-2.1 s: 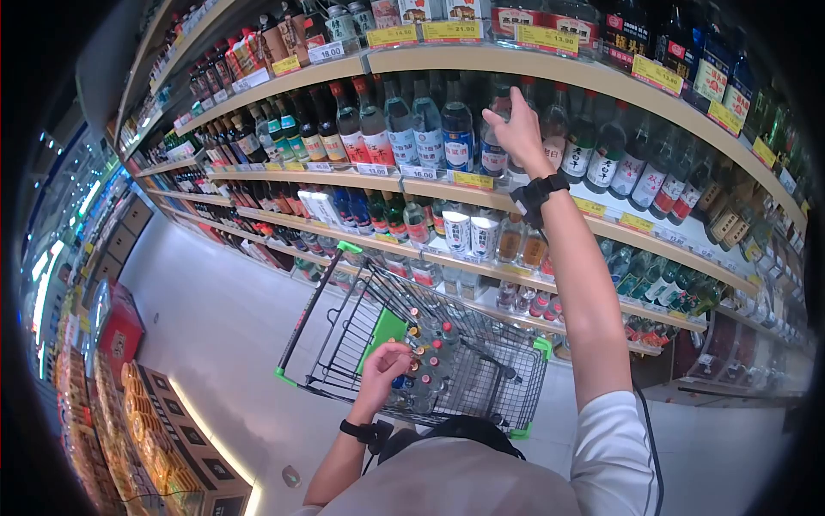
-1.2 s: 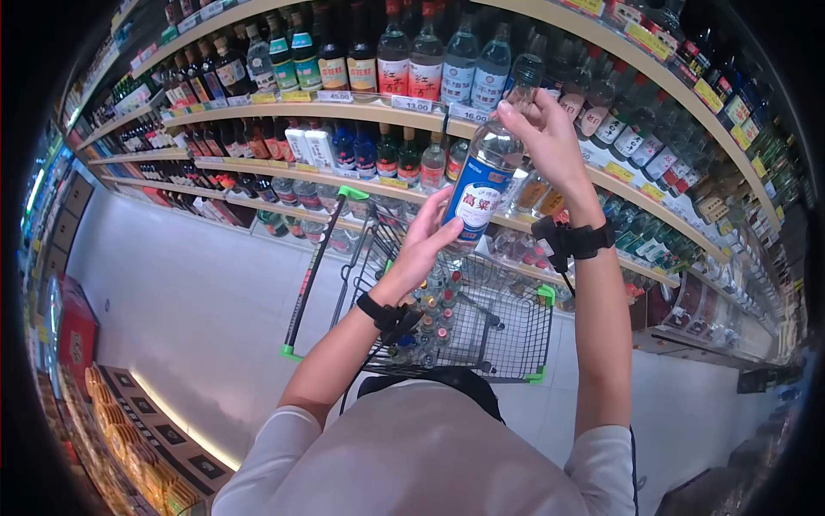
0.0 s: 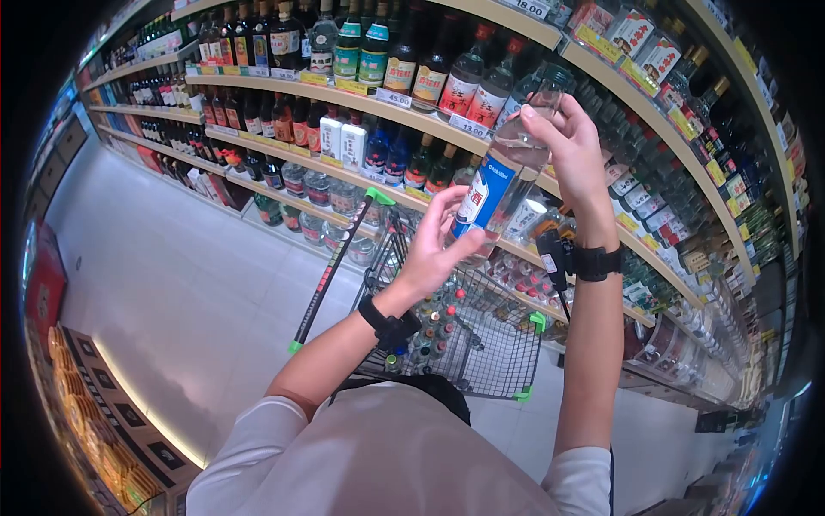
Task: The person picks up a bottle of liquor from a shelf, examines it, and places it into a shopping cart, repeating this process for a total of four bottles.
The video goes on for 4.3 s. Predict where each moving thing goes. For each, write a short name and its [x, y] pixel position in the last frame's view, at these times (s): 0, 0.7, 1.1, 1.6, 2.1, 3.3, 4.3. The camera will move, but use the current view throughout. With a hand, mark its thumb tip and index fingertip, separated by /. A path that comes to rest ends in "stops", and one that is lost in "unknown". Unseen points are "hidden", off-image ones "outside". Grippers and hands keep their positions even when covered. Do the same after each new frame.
clear liquor bottle with blue label: [505, 174] [500, 166] [499, 169] [500, 163] [485, 170] [511, 191] [465, 352]
left hand: [476, 223]/[472, 189] [476, 226]/[467, 191] [440, 193]/[499, 206] [447, 195]/[480, 187] [434, 194]/[493, 209] [505, 264]/[470, 216] [392, 307]/[390, 304]
right hand: [526, 109]/[529, 100] [511, 94]/[521, 89] [540, 85]/[520, 79] [521, 77]/[523, 81] [514, 80]/[516, 75] [550, 105]/[537, 100] [466, 353]/[471, 347]

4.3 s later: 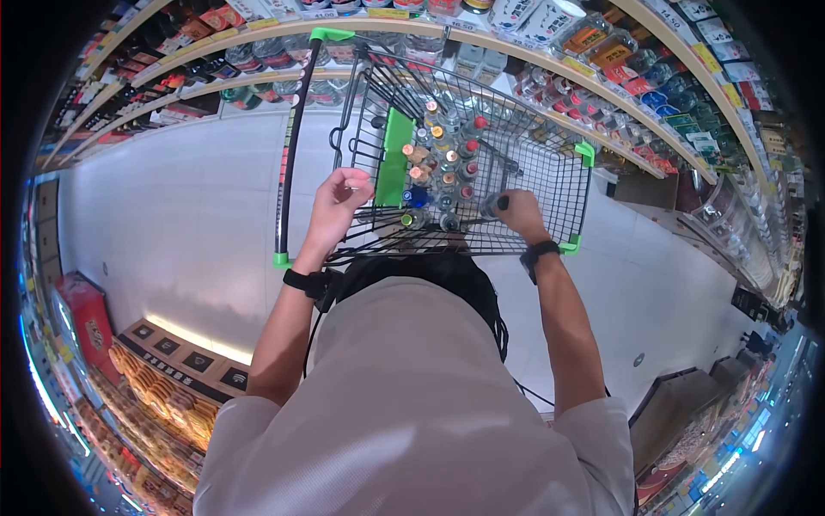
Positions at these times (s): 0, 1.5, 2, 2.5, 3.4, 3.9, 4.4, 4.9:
clear liquor bottle with blue label: [494, 206] [471, 217] [468, 216] [468, 216] [468, 216] hidden hidden hidden
clear liquor bottle with blue label: hidden hidden hidden hidden hidden hidden [608, 27] [614, 7]
left hand: [368, 183]/[367, 177] [377, 192]/[383, 184] [393, 186]/[396, 184] [436, 181]/[438, 181] [444, 196]/[443, 197] [547, 125]/[531, 92] [660, 151]/[615, 55] [673, 107]/[679, 92]
right hand: [495, 207]/[501, 198] [470, 208]/[480, 207] [545, 141]/[542, 135] outside unknown

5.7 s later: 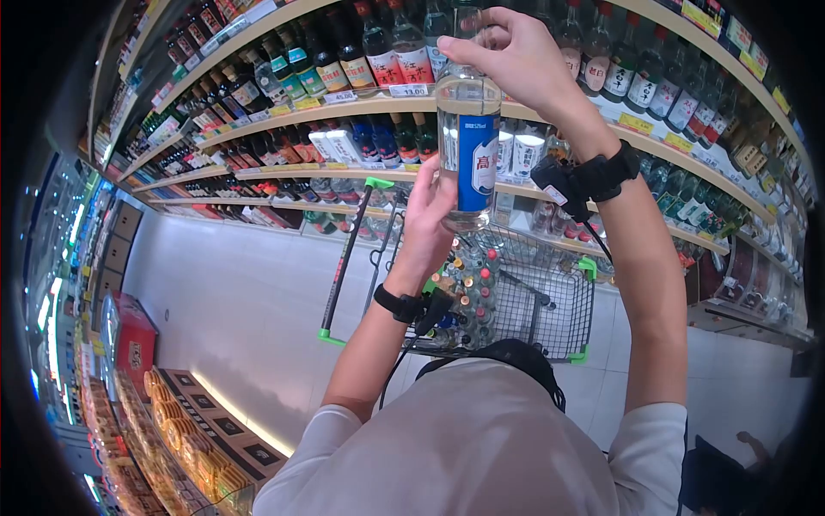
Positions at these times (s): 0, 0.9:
clear liquor bottle with blue label: [468, 132] [493, 153]
left hand: [424, 171]/[455, 152] [455, 181]/[512, 182]
right hand: [448, 49]/[461, 39] [486, 75]/[497, 71]

